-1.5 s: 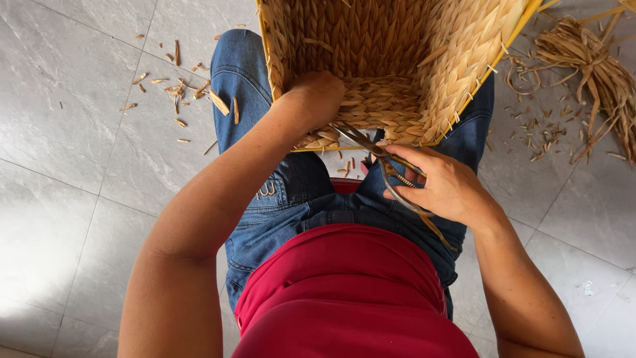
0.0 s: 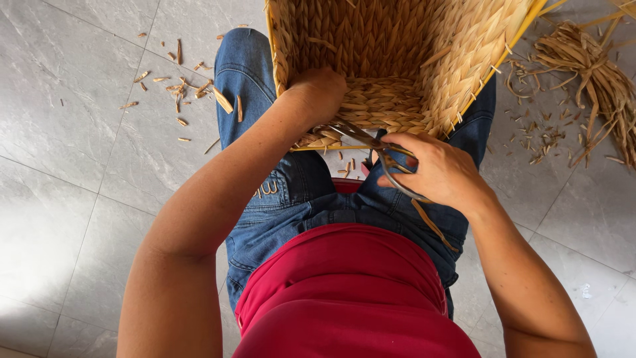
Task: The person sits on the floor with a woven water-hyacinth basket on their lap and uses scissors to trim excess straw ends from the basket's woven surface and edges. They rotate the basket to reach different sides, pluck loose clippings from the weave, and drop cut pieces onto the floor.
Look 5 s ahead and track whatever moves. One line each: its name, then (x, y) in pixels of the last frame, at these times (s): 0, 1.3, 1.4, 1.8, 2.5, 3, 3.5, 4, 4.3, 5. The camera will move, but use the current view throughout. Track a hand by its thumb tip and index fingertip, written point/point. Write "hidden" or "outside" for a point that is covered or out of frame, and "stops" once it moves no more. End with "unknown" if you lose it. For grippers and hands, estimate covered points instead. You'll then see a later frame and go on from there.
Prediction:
metal scissors: (381, 149) (365, 154) (362, 152) (358, 159) (373, 159) (362, 154) (364, 166) (366, 152) (351, 148) (347, 149)
left hand: (326, 99)/(331, 97) (326, 116)/(328, 113) (327, 114)/(329, 112) (328, 110)/(329, 107) (325, 123)/(327, 115) (324, 128)/(328, 114) (323, 110)/(325, 98) (313, 120)/(319, 112) (322, 113)/(325, 109) (353, 80)/(350, 71)
right hand: (379, 187)/(386, 138) (370, 185)/(366, 143) (365, 178)/(359, 140) (368, 178)/(357, 148) (382, 194)/(378, 147) (366, 178)/(362, 144) (371, 191)/(362, 154) (367, 177)/(365, 140) (354, 174)/(350, 135) (350, 184)/(349, 137)

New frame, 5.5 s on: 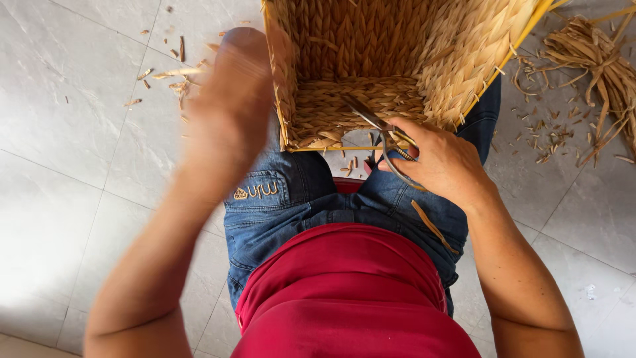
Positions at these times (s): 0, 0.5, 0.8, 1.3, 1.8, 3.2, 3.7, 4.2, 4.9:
woven basket with yellow frame: (383, 58) (375, 57) (375, 56) (372, 54) (368, 55) (388, 6) (374, 22) (366, 45) (358, 67)
metal scissors: (386, 130) (394, 126) (400, 120) (402, 117) (380, 119) (463, 135) (524, 173) (474, 176) (478, 176)
long straw clipping: (179, 73) (186, 92) (186, 92) (186, 92) (186, 92) (186, 92) hidden hidden hidden
left hand: (268, 94)/(274, 66) (365, 148)/(337, 104) (353, 111)/(337, 91) (345, 75)/(350, 72) (326, 52)/(328, 42) (291, 26)/outside outside unknown
right hand: (381, 169)/(390, 121) (394, 160)/(404, 120) (401, 144)/(411, 112) (403, 141)/(415, 111) (384, 150)/(394, 114) (446, 150)/(465, 122) (497, 192)/(533, 162) (463, 192)/(484, 164) (466, 195)/(488, 164)

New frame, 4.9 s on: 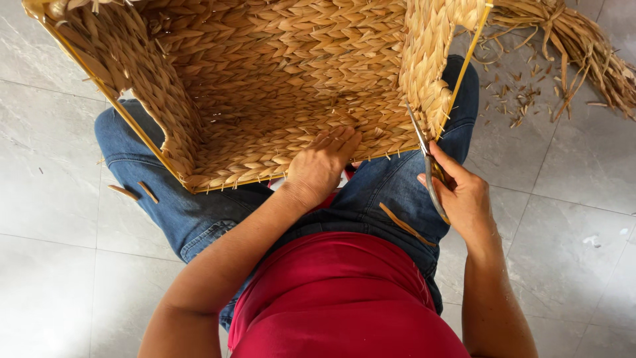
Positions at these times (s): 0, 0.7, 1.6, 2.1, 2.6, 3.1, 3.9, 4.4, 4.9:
metal scissors: (427, 156) (441, 157) (437, 153) (433, 157) (398, 157) (464, 166) (436, 157) (433, 150) (457, 158)
left hand: (345, 158)/(358, 130) (378, 131)/(378, 124) (351, 105)/(358, 103) (368, 133)/(366, 127) (370, 133)/(366, 130) (356, 93)/(360, 90) (408, 109)/(405, 105) (409, 110)/(405, 106) (342, 68)/(345, 61)
right hand: (421, 177)/(434, 143) (444, 199)/(443, 151) (440, 186)/(440, 146) (440, 198)/(436, 150) (408, 186)/(398, 148) (469, 204)/(472, 158) (446, 175)/(436, 160) (436, 153)/(423, 154) (453, 188)/(456, 154)

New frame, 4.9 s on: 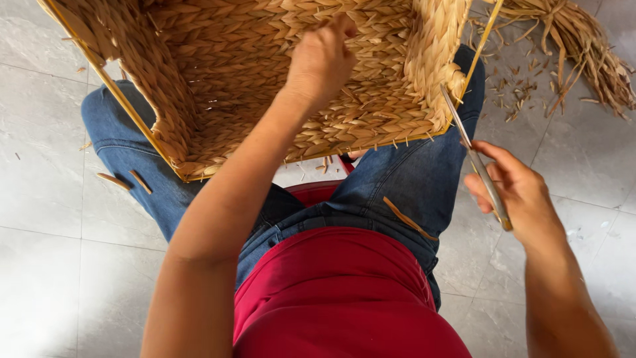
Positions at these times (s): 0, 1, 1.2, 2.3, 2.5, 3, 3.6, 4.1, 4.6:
metal scissors: (470, 149) (443, 122) (443, 121) (427, 134) (408, 128) (412, 124) (415, 125) (428, 131) (424, 141)
left hand: (351, 51)/(354, 43) (417, 100)/(409, 90) (417, 102)/(408, 90) (365, 96)/(357, 94) (367, 98)/(358, 95) (327, 72)/(328, 68) (327, 116)/(324, 115) (354, 119)/(354, 111) (349, 116)/(346, 117)
right hand: (464, 180)/(468, 145) (463, 139)/(463, 127) (459, 138)/(463, 131) (431, 171)/(435, 128) (412, 161)/(414, 122) (416, 153)/(415, 119) (413, 153)/(423, 116) (414, 152)/(430, 116) (409, 160)/(427, 123)

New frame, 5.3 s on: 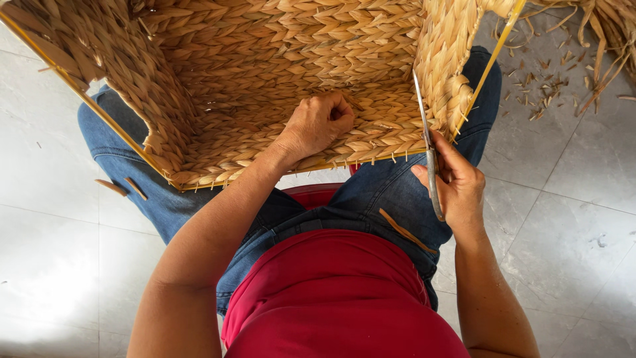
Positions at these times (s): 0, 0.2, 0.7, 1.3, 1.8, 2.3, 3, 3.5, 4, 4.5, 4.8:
woven basket with yellow frame: (281, 74) (281, 74) (281, 73) (284, 71) (287, 69) (290, 68) (293, 68) (292, 70) (288, 76) (288, 73) (290, 69)
metal scissors: (429, 148) (429, 148) (430, 146) (431, 147) (401, 147) (406, 143) (428, 145) (444, 136) (442, 149) (448, 150) (415, 140)
left hand: (350, 119)/(347, 117) (350, 118)/(346, 118) (356, 122)/(352, 116) (350, 113)/(347, 104) (351, 111)/(352, 103) (344, 92)/(347, 86) (361, 111)/(362, 106) (367, 120)/(374, 115) (377, 166)/(385, 132) (333, 109)/(334, 104) (361, 93)/(360, 89)
right hand: (413, 169)/(434, 131) (413, 168)/(434, 130) (413, 168)/(435, 130) (415, 173)/(432, 128) (402, 182)/(403, 136) (413, 174)/(410, 134) (432, 182)/(433, 137) (444, 170)/(451, 128) (445, 182)/(451, 142) (441, 188)/(454, 140) (417, 188)/(426, 135)

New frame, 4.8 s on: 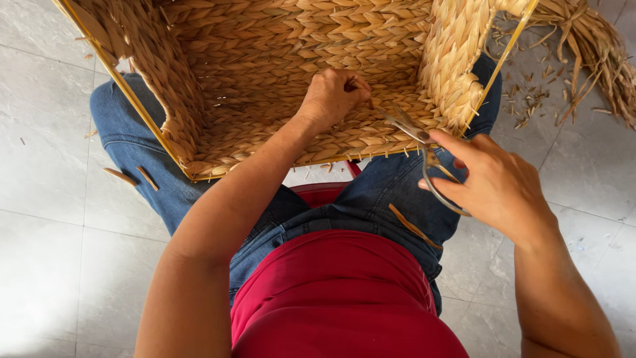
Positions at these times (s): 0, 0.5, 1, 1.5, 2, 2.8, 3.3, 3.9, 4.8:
woven basket with yellow frame: (297, 68) (299, 68) (301, 68) (303, 66) (302, 65) (302, 67) (304, 66) (304, 58) (308, 57)
metal scissors: (423, 138) (402, 130) (418, 135) (388, 135) (428, 117) (394, 116) (428, 123) (382, 111) (380, 114)
left hand: (366, 94)/(365, 90) (375, 89)/(372, 85) (339, 120)/(336, 111) (345, 112)/(342, 110) (351, 75)/(357, 75) (364, 88)/(370, 73) (324, 64)/(334, 64) (329, 76)/(336, 60) (323, 88)/(326, 88)
right hand: (425, 186)/(433, 134) (404, 154)/(406, 123) (418, 177)/(424, 128) (399, 167)/(391, 126) (429, 176)/(435, 112) (408, 145)/(403, 110) (430, 165)/(437, 117) (397, 141)/(394, 104) (392, 140)/(388, 105)

